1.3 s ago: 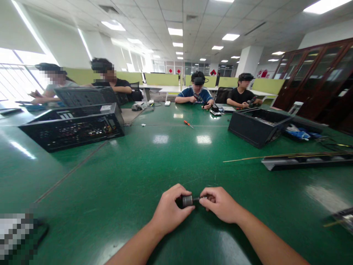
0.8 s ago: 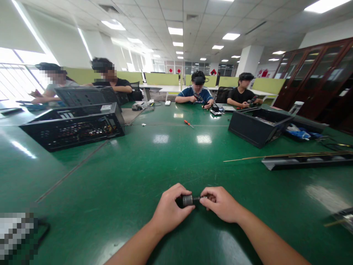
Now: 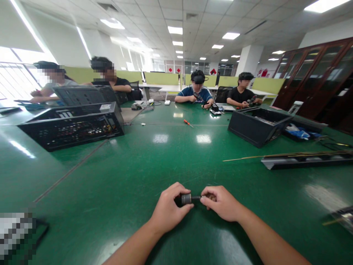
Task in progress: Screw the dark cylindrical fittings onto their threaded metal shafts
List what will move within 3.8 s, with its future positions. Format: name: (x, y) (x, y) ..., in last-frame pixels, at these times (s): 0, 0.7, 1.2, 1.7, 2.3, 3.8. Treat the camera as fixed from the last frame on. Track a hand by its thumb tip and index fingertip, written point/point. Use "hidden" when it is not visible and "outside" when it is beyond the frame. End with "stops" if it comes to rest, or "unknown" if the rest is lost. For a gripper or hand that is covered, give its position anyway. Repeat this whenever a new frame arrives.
right hand: (201, 200)/(201, 203) (201, 199)/(202, 202) (202, 199)/(202, 202) (202, 198)/(202, 201) (202, 199)/(202, 201) (210, 200)/(211, 203)

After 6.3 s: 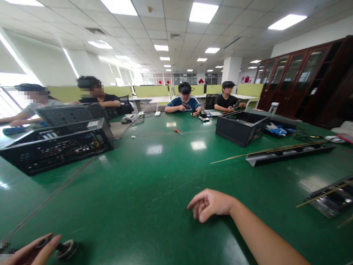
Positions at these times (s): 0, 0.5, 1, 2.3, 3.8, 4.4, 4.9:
dark metal cylinder with threaded shaft: (66, 250) (91, 235) (108, 224) (179, 213) stops
small dark cylindrical fitting: hidden hidden (104, 215) (193, 209) stops
right hand: (202, 227)/(188, 211) (202, 228)/(187, 212) (200, 229)/(185, 207) (189, 217)/(188, 213) stops

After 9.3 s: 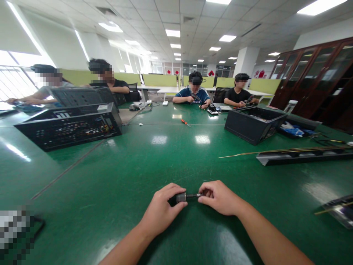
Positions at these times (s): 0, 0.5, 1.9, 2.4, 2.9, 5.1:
dark metal cylinder with threaded shaft: (181, 197) (180, 197) (167, 184) (133, 201) (66, 234) (118, 201)
small dark cylindrical fitting: (204, 194) (204, 194) (213, 196) (210, 198) (208, 214) (115, 190)
left hand: (184, 203)/(188, 194) (184, 201)/(187, 193) (172, 184)/(171, 174) unknown
right hand: (199, 200)/(199, 198) (201, 200)/(200, 198) (215, 204)/(214, 198) (213, 206)/(210, 199) (215, 228)/(204, 215) (206, 226)/(189, 197)

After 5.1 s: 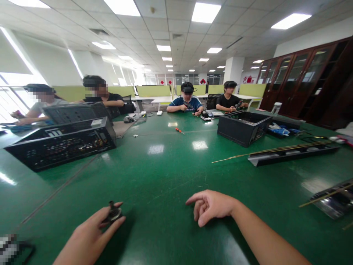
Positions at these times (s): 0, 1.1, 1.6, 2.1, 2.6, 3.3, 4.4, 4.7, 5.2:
dark metal cylinder with threaded shaft: (114, 215) (175, 202) (175, 207) stops
small dark cylindrical fitting: (111, 205) (195, 198) (196, 199) stops
left hand: (134, 216)/(134, 205) (183, 207)/(186, 197) stops
right hand: (202, 233)/(186, 206) (189, 201)/(188, 203) (191, 202)/(189, 202) stops

